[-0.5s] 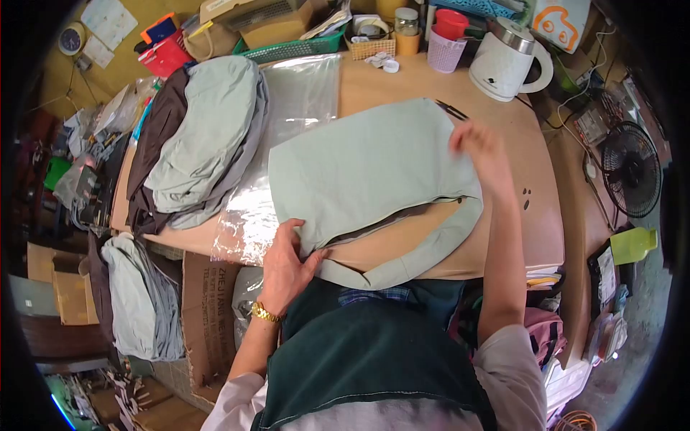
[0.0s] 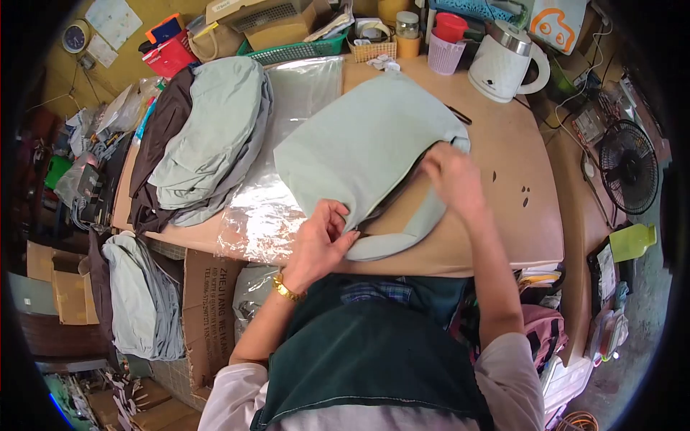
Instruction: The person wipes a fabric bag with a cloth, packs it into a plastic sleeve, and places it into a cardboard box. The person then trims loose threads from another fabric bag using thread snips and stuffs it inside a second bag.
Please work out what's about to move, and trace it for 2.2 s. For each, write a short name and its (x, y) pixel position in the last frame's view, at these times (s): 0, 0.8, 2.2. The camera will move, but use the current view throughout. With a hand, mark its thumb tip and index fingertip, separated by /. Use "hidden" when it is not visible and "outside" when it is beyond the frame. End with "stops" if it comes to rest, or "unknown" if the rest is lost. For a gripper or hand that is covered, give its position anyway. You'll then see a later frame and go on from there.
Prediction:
light grey-green zippered fabric shoulder bag: (361, 151) (377, 160) (354, 159)
left hand: (354, 235)/(342, 215) (358, 256)/(353, 239) (345, 249)/(341, 243)
right hand: (427, 170)/(430, 159) (409, 207)/(406, 204) (393, 172)/(393, 154)

